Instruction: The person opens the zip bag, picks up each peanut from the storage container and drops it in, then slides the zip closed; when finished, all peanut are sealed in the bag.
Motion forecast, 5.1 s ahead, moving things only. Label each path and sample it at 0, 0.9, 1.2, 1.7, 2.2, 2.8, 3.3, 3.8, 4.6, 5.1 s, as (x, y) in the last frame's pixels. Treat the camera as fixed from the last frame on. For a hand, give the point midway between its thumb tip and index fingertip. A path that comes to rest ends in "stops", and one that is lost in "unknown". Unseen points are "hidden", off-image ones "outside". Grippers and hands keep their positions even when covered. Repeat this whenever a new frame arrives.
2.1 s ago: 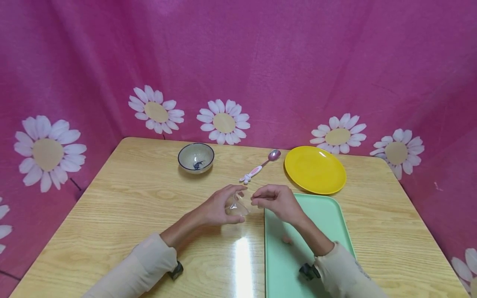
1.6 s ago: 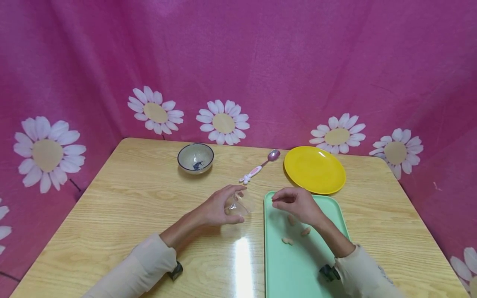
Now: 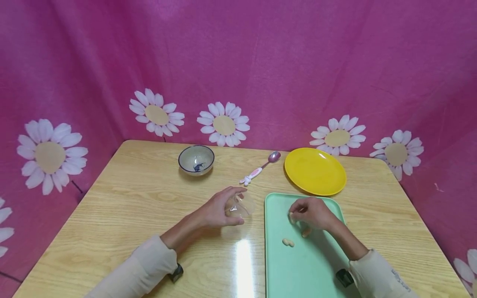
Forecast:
peanut in shell: (291, 218) (265, 201) (253, 199) hidden hidden hidden hidden hidden hidden hidden
peanut in shell: (288, 243) (288, 243) (288, 243) (288, 243) (288, 243) (288, 243) (286, 241) (283, 226) (256, 201) hidden
right hand: (291, 212) (268, 196) (258, 197) (260, 197) (278, 209) (286, 234) (284, 237) (283, 222) (261, 199) (253, 198)

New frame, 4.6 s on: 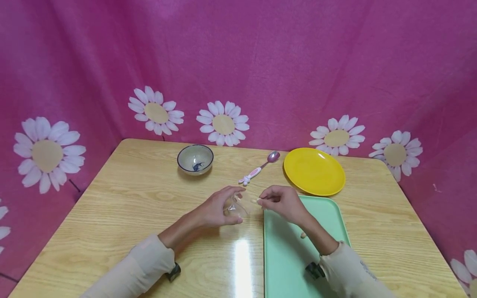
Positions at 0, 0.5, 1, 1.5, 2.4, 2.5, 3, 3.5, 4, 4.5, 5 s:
clear plastic zip bag: (236, 209) (237, 210) (236, 209) (235, 209) (235, 209) (236, 209) (236, 208) (237, 208) (237, 209) (236, 211) (230, 220)
peanut in shell: (303, 235) (303, 235) (303, 235) (303, 235) (302, 227) (301, 224) (276, 202) (251, 197) hidden hidden hidden
left hand: (247, 201) (248, 201) (247, 201) (247, 201) (246, 200) (246, 200) (246, 200) (247, 200) (247, 201) (247, 199) (236, 191)
right hand: (260, 199) (253, 198) (275, 201) (296, 218) (302, 225) (300, 221) (278, 202) (256, 196) (254, 197) (248, 210) (253, 207)

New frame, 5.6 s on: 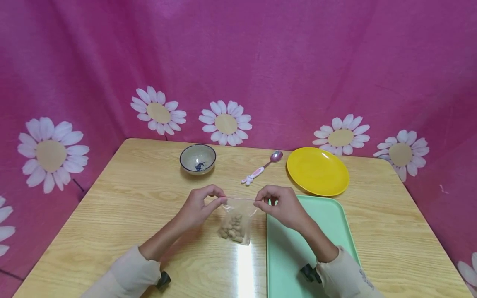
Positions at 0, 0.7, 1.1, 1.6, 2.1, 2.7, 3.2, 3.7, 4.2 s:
left hand: (229, 196) (229, 193) (232, 196) (234, 197) (236, 199) (240, 200) (241, 201) (234, 201) (230, 200)
right hand: (257, 200) (258, 193) (253, 195) (249, 197) (247, 199) (245, 199) (244, 201) (252, 201) (261, 200)

